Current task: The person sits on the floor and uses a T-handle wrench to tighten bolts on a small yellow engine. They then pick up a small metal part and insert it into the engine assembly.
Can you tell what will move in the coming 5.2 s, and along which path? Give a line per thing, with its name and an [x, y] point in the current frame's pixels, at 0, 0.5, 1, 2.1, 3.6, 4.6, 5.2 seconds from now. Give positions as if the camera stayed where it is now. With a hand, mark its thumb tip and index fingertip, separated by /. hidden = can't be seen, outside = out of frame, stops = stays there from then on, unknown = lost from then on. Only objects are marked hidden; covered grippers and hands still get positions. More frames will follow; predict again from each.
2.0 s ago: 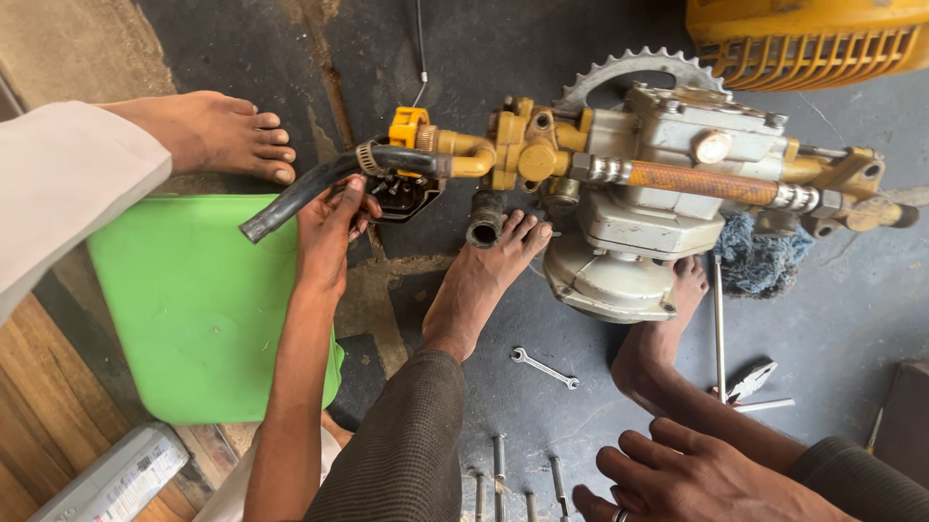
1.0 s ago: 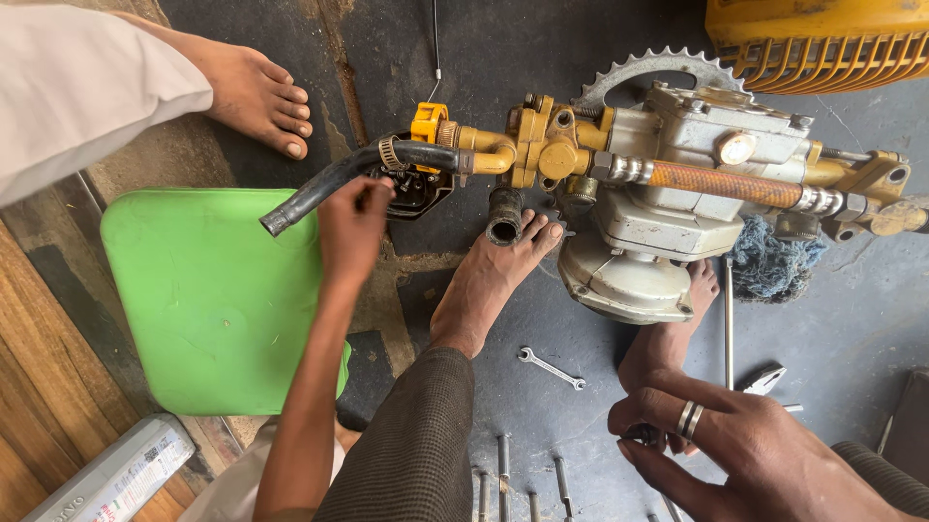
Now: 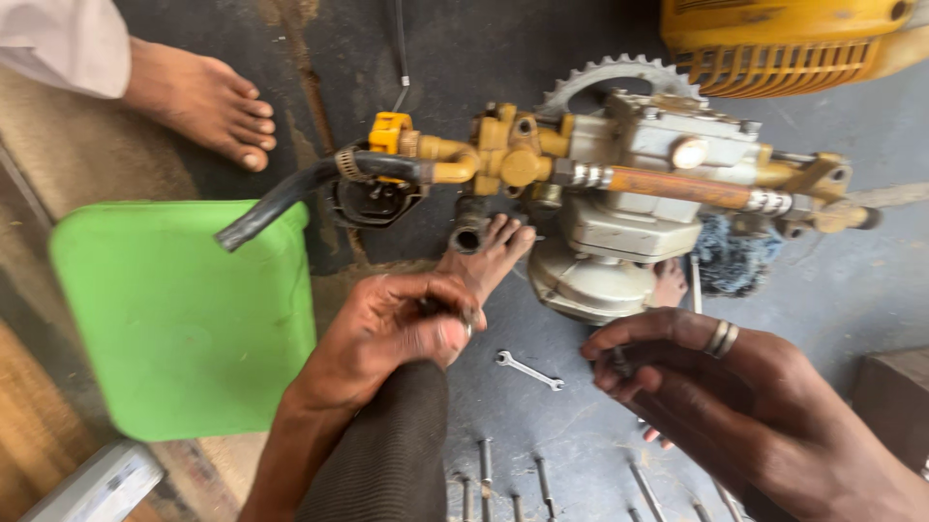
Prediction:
short dark metal bolts with washers: [453, 312] [513, 330] [602, 334] [618, 340] [628, 350] [587, 319] [565, 295]
short dark metal bolts with washers: [618, 362] [635, 386] [640, 331] [629, 333] [641, 347] [621, 329] [710, 271]
left hand: [449, 331]/[465, 313] [534, 379]/[550, 325] [602, 370]/[600, 326] [616, 378]/[606, 339] [616, 380]/[617, 341] [577, 283]/[606, 273] [580, 308]/[610, 282]
right hand: [642, 378]/[610, 356] [652, 406]/[640, 380] [665, 353]/[654, 339] [667, 354]/[640, 334] [657, 383]/[634, 332] [627, 358]/[618, 306] [670, 348]/[688, 270]

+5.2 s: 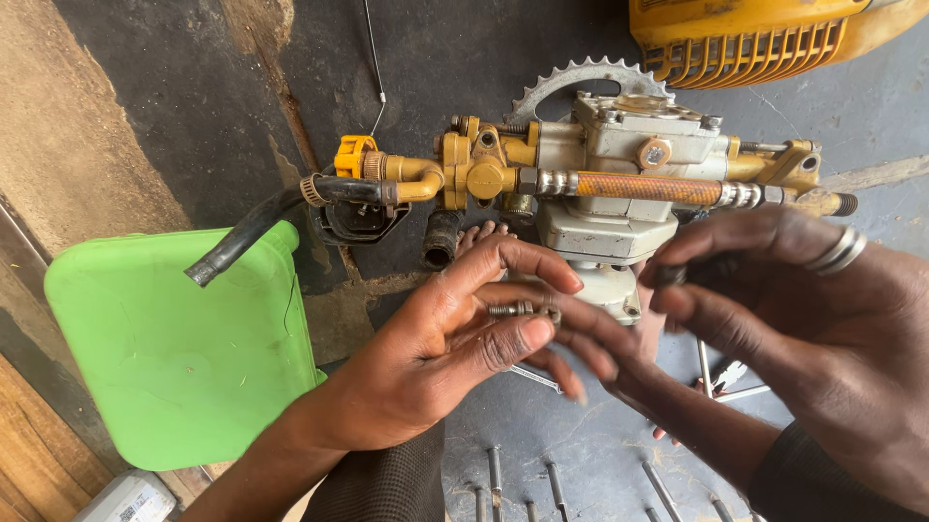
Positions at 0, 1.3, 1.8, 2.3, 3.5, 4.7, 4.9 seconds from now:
short dark metal bolts with washers: [525, 310] [542, 325] [549, 331] [533, 336] [302, 321] hidden hidden
short dark metal bolts with washers: [669, 276] [606, 319] [611, 317] [601, 324] [578, 398] hidden hidden
left hand: [538, 323]/[572, 293] [589, 347]/[587, 311] [602, 350]/[598, 311] [576, 353]/[574, 321] [290, 321]/[303, 297] [279, 322]/[291, 317] [283, 319]/[291, 305]
right hand: [636, 356]/[647, 277] [627, 352]/[619, 310] [632, 350]/[619, 317] [613, 355]/[612, 315] [594, 421]/[585, 371] [560, 404]/[548, 347] [566, 446]/[540, 405]

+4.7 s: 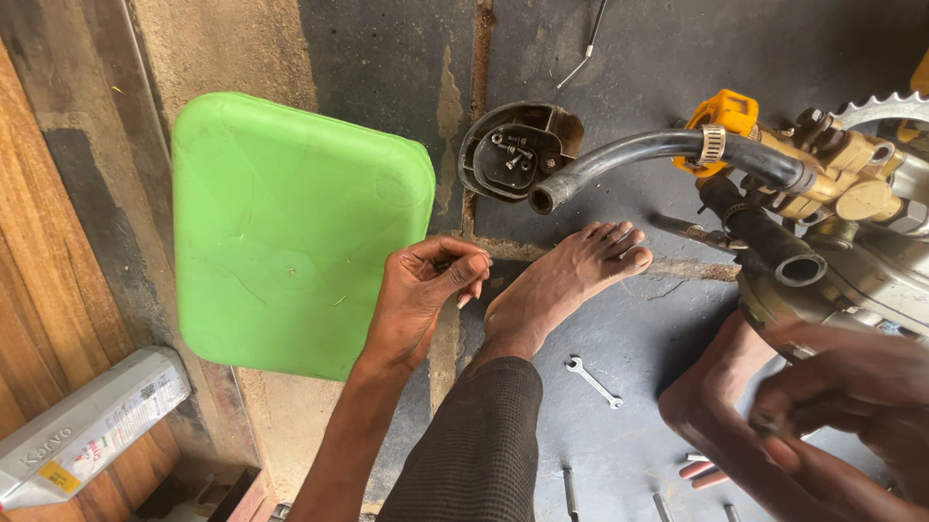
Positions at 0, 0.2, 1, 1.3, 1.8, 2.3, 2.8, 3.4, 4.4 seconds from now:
short dark metal bolts with washers: hidden hidden hidden [497, 248] [549, 243] [608, 253] [768, 318] outside hidden
short dark metal bolts with washers: hidden hidden hidden [727, 497] [769, 478] [843, 466] [888, 456] outside outside
left hand: [480, 263]/[482, 261] [485, 262]/[490, 249] [486, 250]/[493, 244] [474, 230]/[516, 227] [524, 248]/[563, 223] [595, 259]/[621, 238] [750, 299]/[777, 304] [924, 325]/outside outside
right hand: [767, 450]/[767, 387] [759, 493]/[730, 441] outside/[695, 497] [752, 516]/[713, 486] [777, 502]/[777, 473] outside/[877, 476] [899, 488]/[905, 465] outside outside

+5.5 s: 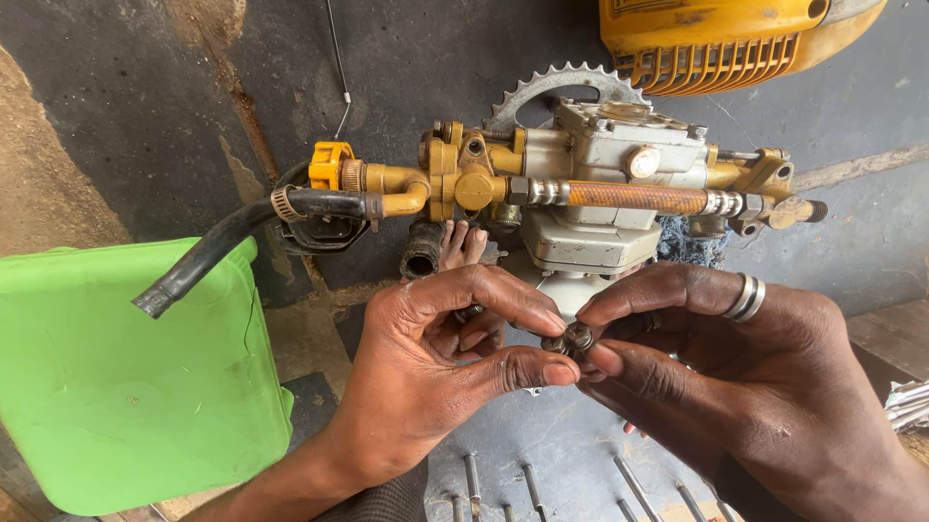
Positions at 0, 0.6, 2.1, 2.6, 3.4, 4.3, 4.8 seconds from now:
short dark metal bolts with washers: [579, 336] [578, 337] [574, 337] [577, 337] [645, 315] hidden hidden
left hand: [561, 382]/[547, 338] [559, 377]/[552, 332] [554, 381]/[538, 346] [553, 380]/[537, 349] [554, 363]/[555, 333] [522, 231]/[525, 219] [533, 152]/[529, 153]
right hand: [603, 369]/[596, 332] [593, 370]/[584, 334] [585, 373]/[577, 341] [584, 374]/[584, 338] [655, 345]/[629, 303] outside [927, 444]/[865, 417]

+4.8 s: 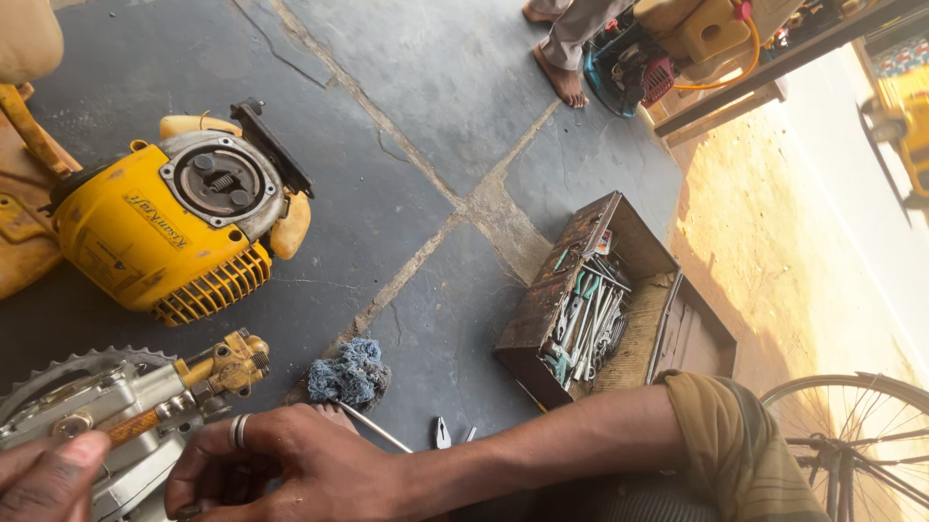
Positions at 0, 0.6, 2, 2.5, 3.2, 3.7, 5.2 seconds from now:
short dark metal bolts with washers: hidden hidden [215, 373] [180, 365] hidden hidden hidden
left hand: [81, 437]/[94, 434] [63, 415]/[102, 401] [73, 468]/[54, 424] [56, 464]/[19, 403] [43, 463]/[19, 415] [40, 466]/[13, 423] [52, 465]/[18, 411]
right hand: [201, 518]/[204, 517] [216, 493]/[217, 496] [226, 385]/[223, 366] [193, 366]/[189, 350] [169, 373]/[208, 362] [159, 352]/[163, 348] [225, 425]/[214, 414]

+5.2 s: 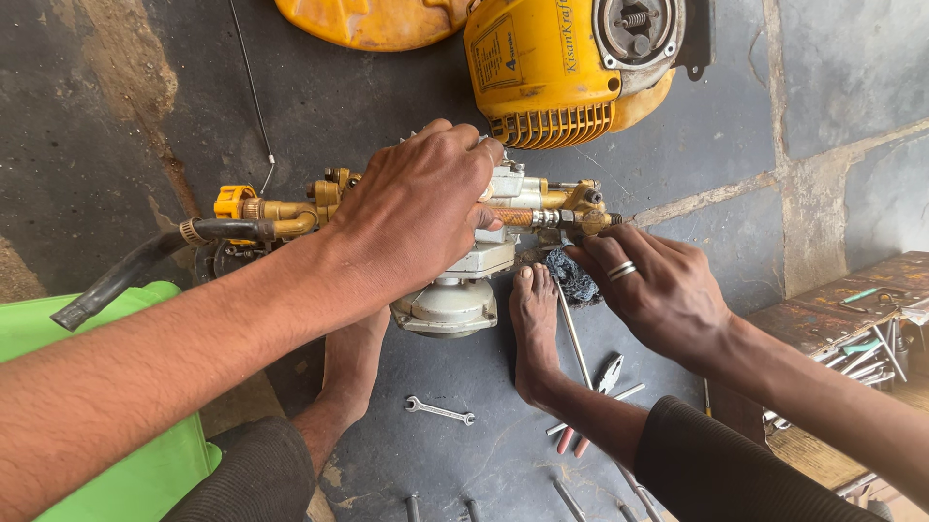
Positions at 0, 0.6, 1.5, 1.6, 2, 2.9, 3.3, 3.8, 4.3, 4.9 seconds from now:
left hand: [488, 214]/[485, 155] [511, 196]/[510, 144] [494, 220]/[496, 170] [463, 167]/[476, 129] [304, 82]/[325, 51] [223, 210]/[199, 183] [285, 294]/[288, 292] [306, 287]/[315, 278] [343, 284]/[355, 261] [371, 265]/[383, 242]
right hand: [583, 262]/[586, 247] [627, 260]/[646, 272] [495, 266]/[499, 216] [472, 269]/[479, 219] [363, 210]/[346, 180] [370, 220]/[369, 208] [372, 236]/[364, 212] [417, 211]/[389, 191] [498, 226]/[468, 201] [506, 253]/[500, 231]

